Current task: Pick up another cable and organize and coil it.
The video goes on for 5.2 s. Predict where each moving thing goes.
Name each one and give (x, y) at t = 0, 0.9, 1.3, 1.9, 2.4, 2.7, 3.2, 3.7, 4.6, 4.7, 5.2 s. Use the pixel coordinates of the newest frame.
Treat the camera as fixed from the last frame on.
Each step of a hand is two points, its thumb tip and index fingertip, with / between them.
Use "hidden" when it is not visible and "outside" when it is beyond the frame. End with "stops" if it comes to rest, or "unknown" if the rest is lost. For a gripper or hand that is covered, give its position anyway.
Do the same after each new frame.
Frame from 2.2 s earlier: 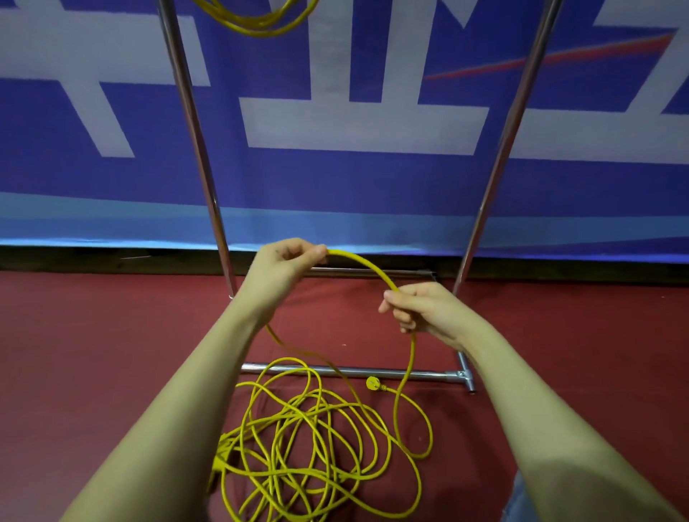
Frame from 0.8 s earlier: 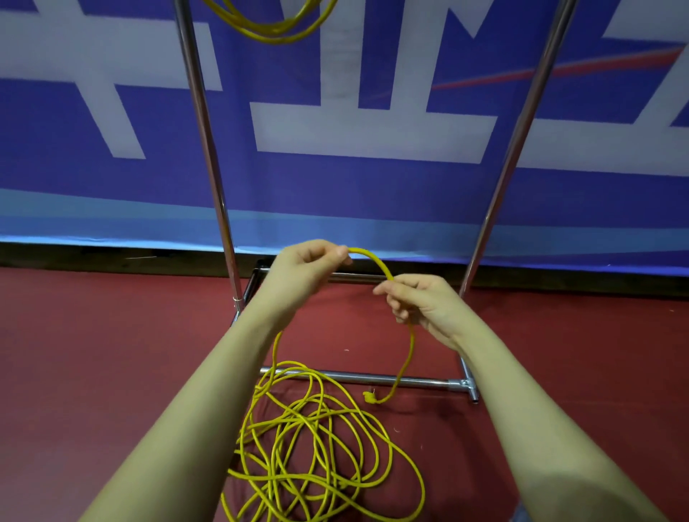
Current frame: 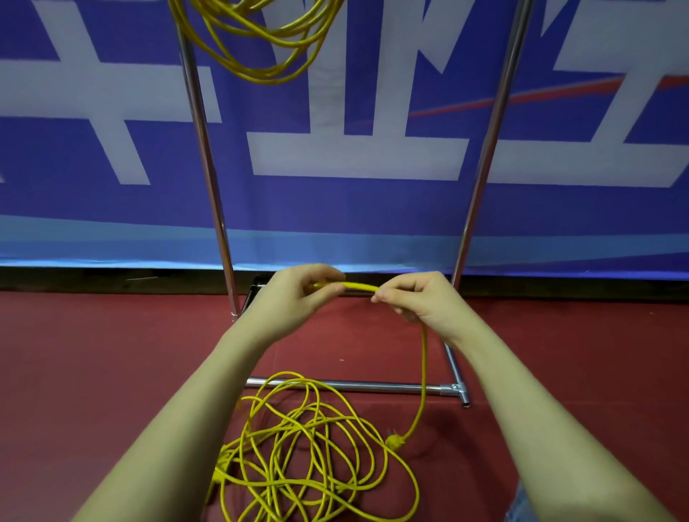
long yellow extension cable with plug: (318, 420) (317, 425) (322, 425) (317, 406) (329, 414) (317, 407) (315, 403) (319, 402) (306, 409) (306, 409) (311, 406)
left hand: (343, 285)/(346, 285) (365, 315)/(362, 321) (362, 292)/(364, 265) (329, 268)/(340, 293) (376, 333)/(387, 332) (345, 283)/(351, 276) (317, 265)/(337, 275) (354, 301)/(363, 297) (298, 264)/(307, 269) (307, 274)/(317, 283) (326, 267)/(332, 289)
right hand: (375, 293)/(372, 301) (418, 249)/(397, 251) (393, 265)/(384, 268) (412, 254)/(411, 253) (404, 230)/(391, 228) (384, 271)/(371, 281) (367, 278)/(362, 272) (387, 255)/(380, 255) (369, 319)/(363, 324) (361, 325)/(355, 329) (364, 301)/(369, 302)

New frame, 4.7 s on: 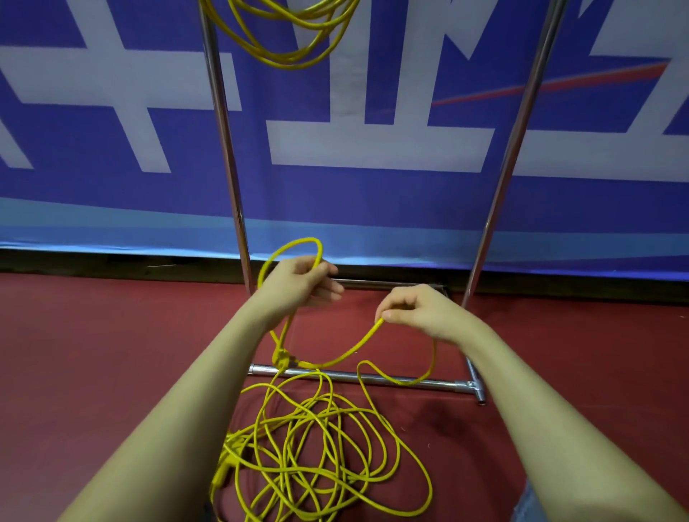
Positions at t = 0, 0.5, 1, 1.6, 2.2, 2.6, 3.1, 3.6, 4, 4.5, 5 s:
long yellow extension cable with plug: (323, 398) (329, 395) (325, 398) (326, 395) (324, 400) (325, 396) (328, 402) (327, 389) (316, 388) (340, 387) (333, 387)
left hand: (327, 263)/(337, 273) (347, 256)/(352, 279) (327, 257)/(341, 272) (331, 248)/(336, 271) (355, 273)/(357, 299) (335, 255)/(336, 277) (340, 270)/(338, 298) (316, 232)/(318, 254) (350, 277)/(361, 296) (368, 288)/(377, 287) (323, 247)/(337, 252)
right hand: (380, 316)/(374, 320) (384, 292)/(389, 293) (384, 303)/(384, 302) (393, 294)/(391, 303) (373, 278)/(374, 279) (394, 296)/(393, 303) (395, 272)/(398, 274) (395, 309)/(397, 318) (411, 248)/(397, 252) (416, 245)/(406, 248) (369, 286)/(364, 295)

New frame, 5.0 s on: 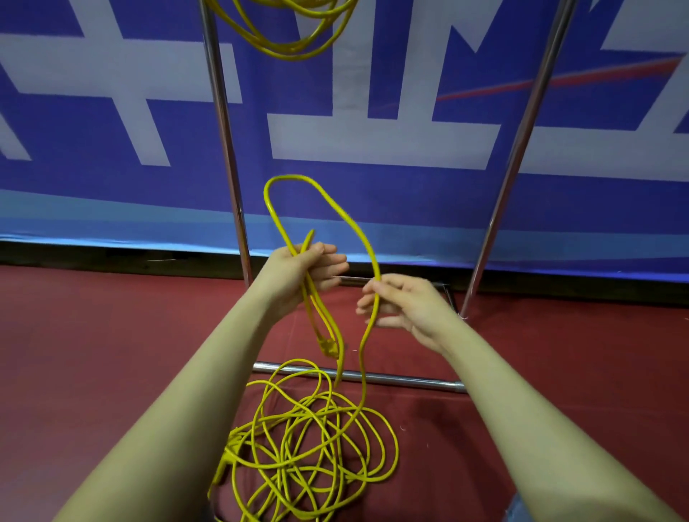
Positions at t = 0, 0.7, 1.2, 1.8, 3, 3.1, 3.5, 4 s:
long yellow extension cable with plug: (332, 387) (329, 389) (312, 387) (311, 387) (315, 391) (318, 391) (322, 386) (311, 389)
left hand: (323, 244)/(337, 249) (354, 276)/(359, 267) (315, 239)/(331, 241) (352, 277)/(363, 291) (349, 275)/(359, 301) (362, 285)/(369, 313) (331, 247)/(341, 274) (342, 270)/(354, 294)
right hand: (370, 285)/(364, 293) (383, 276)/(377, 279) (391, 283)/(391, 283) (381, 283)/(376, 296) (380, 301)/(381, 304) (382, 288)/(383, 293) (402, 278)/(406, 274) (376, 298)/(377, 299)

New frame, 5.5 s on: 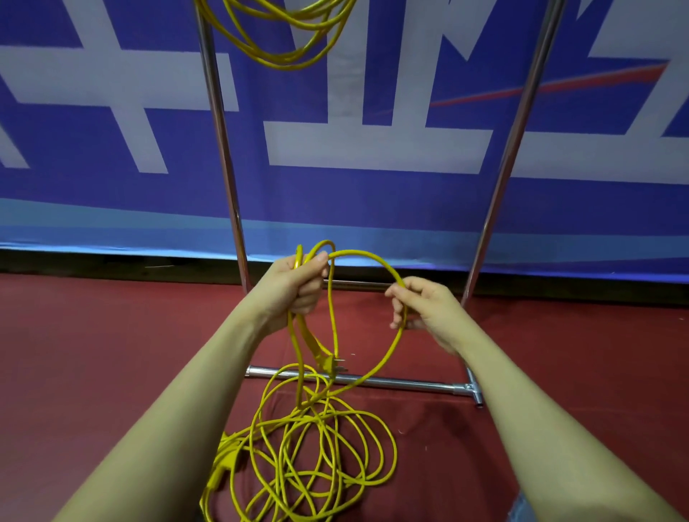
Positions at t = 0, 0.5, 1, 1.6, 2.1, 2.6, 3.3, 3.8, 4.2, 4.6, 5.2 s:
long yellow extension cable with plug: (325, 385) (334, 387) (341, 378) (313, 379) (340, 379) (326, 377) (334, 380) (332, 371) (324, 374) (323, 372) (312, 370)
left hand: (329, 254)/(322, 275) (374, 324)/(387, 320) (346, 262)/(352, 253) (356, 308)/(369, 306) (373, 298)/(379, 293) (332, 252)/(342, 251) (345, 270)/(363, 279) (306, 242)/(324, 248) (314, 246)/(326, 260) (294, 230)/(315, 259) (323, 237)/(318, 267)
right hand: (393, 288)/(387, 296) (407, 232)/(402, 235) (366, 301)/(357, 300) (406, 241)/(393, 242) (414, 246)/(401, 253) (356, 296)/(358, 296) (419, 270)/(421, 266) (414, 300)/(405, 312) (406, 277)/(408, 280) (415, 297)/(408, 311) (375, 284)/(377, 273)

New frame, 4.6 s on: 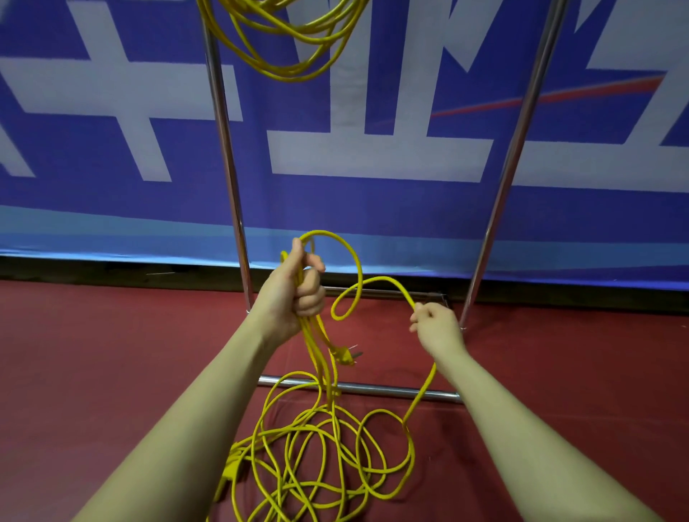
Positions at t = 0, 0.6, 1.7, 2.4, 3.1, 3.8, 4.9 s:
long yellow extension cable with plug: (327, 381) (317, 380) (324, 383) (328, 389) (309, 396) (328, 411) (353, 384)
left hand: (299, 240)/(320, 268) (328, 247)/(323, 276) (294, 240)/(305, 253) (289, 244)/(303, 250) (352, 304)/(331, 321) (339, 263)/(334, 270) (379, 328)/(360, 350)
right hand: (418, 305)/(412, 320) (379, 293)/(380, 282) (424, 310)/(418, 316) (403, 303)/(404, 309) (338, 317)/(335, 279) (361, 283)/(361, 294) (446, 252)/(444, 263)

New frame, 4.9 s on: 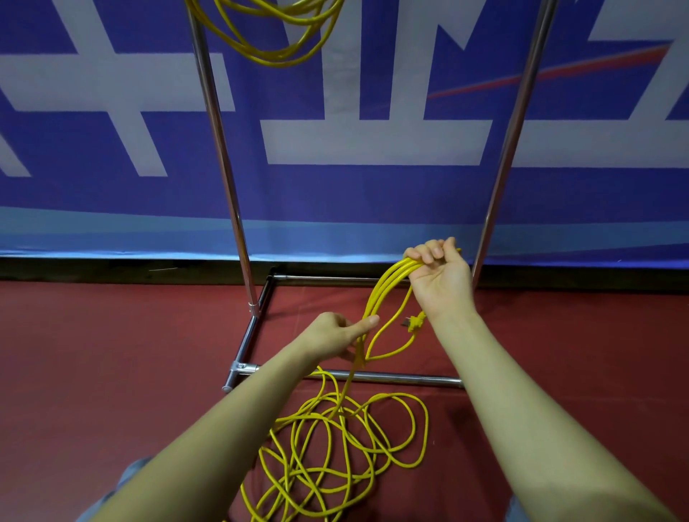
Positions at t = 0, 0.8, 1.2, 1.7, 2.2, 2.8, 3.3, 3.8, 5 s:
long yellow extension cable with plug: (353, 371) (342, 389) (334, 398) (324, 398) (318, 394) (326, 386) (327, 387) (325, 384) (326, 378)
left hand: (378, 315)/(360, 338) (370, 356)/(364, 341) (328, 348)/(310, 356) (344, 264)/(321, 268) (342, 256)/(315, 268) (307, 287)/(298, 317) (303, 297)/(281, 302) (309, 282)/(312, 294) (355, 293)/(332, 290)
right hand: (444, 237)/(442, 247) (454, 232)/(456, 241) (433, 229)/(420, 231) (359, 295)/(356, 305) (335, 304)/(341, 305) (402, 258)/(397, 256) (404, 266)/(401, 279) (405, 247)/(393, 257) (368, 304)/(374, 294)

